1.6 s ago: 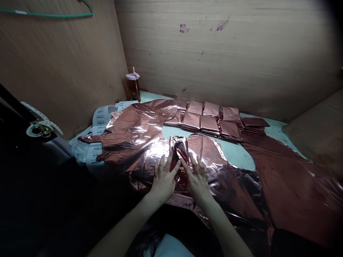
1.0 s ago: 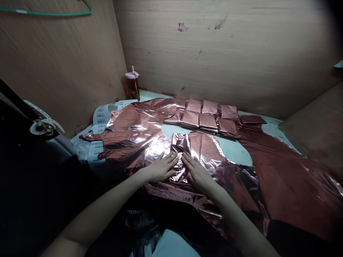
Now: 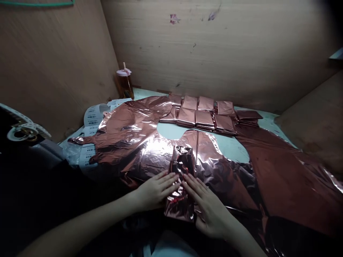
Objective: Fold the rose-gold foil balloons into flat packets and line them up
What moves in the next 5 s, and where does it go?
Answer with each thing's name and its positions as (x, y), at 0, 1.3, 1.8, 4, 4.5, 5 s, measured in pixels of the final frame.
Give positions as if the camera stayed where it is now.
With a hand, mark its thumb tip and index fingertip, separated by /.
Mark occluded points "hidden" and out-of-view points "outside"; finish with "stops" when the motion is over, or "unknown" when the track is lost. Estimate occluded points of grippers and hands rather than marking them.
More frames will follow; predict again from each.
rose-gold foil balloon: (181, 184) (178, 162) (181, 160) (181, 102) (166, 113) (165, 114)
left hand: (170, 199)/(182, 181) (176, 170)/(172, 151) (181, 169)/(181, 153) (118, 139)/(115, 134) (167, 118)/(167, 112) (161, 113)/(165, 111)
right hand: (195, 204)/(182, 180) (187, 156)/(188, 157) (181, 160)/(182, 149) (186, 108)/(182, 102) (178, 115)/(177, 112) (162, 113)/(168, 110)

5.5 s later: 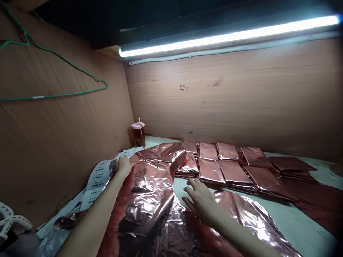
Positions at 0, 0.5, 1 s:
rose-gold foil balloon: (153, 203) (148, 201) (161, 201)
left hand: (134, 162)/(127, 160) (131, 160)/(126, 160) (178, 168)/(176, 167)
right hand: (185, 196)/(185, 194) (189, 213)/(190, 214) (192, 177)/(192, 182)

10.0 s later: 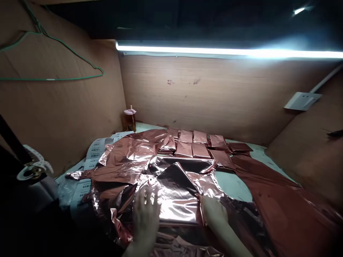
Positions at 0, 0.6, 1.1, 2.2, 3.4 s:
left hand: (157, 202)/(159, 188) (163, 225)/(171, 200) (151, 190)/(152, 194) (155, 193)/(155, 184) (186, 211)/(185, 194)
right hand: (200, 192)/(201, 204) (212, 223)/(197, 208) (207, 194)/(215, 203) (215, 205)/(217, 214) (181, 169)/(184, 173)

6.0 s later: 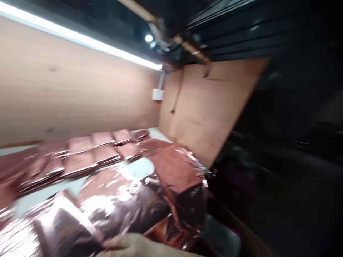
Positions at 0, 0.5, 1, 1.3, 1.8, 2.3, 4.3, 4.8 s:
rose-gold foil balloon: (67, 228) (56, 248) (67, 235) (68, 246) outside (68, 233) (141, 135) (140, 134)
right hand: outside (83, 256)/outside (93, 243)/(72, 234) (80, 254)/(73, 238) outside (83, 229)/(88, 219) (132, 137)/(136, 135) (141, 129)/(143, 130)

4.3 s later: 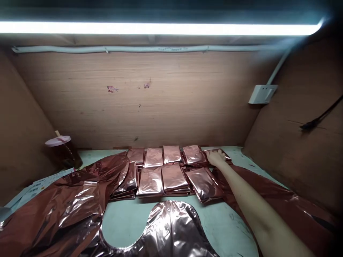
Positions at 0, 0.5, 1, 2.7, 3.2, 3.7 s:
rose-gold foil balloon: (86, 232) (86, 232) outside outside outside outside
right hand: (205, 155)/(209, 153) (226, 151)/(227, 151) outside unknown

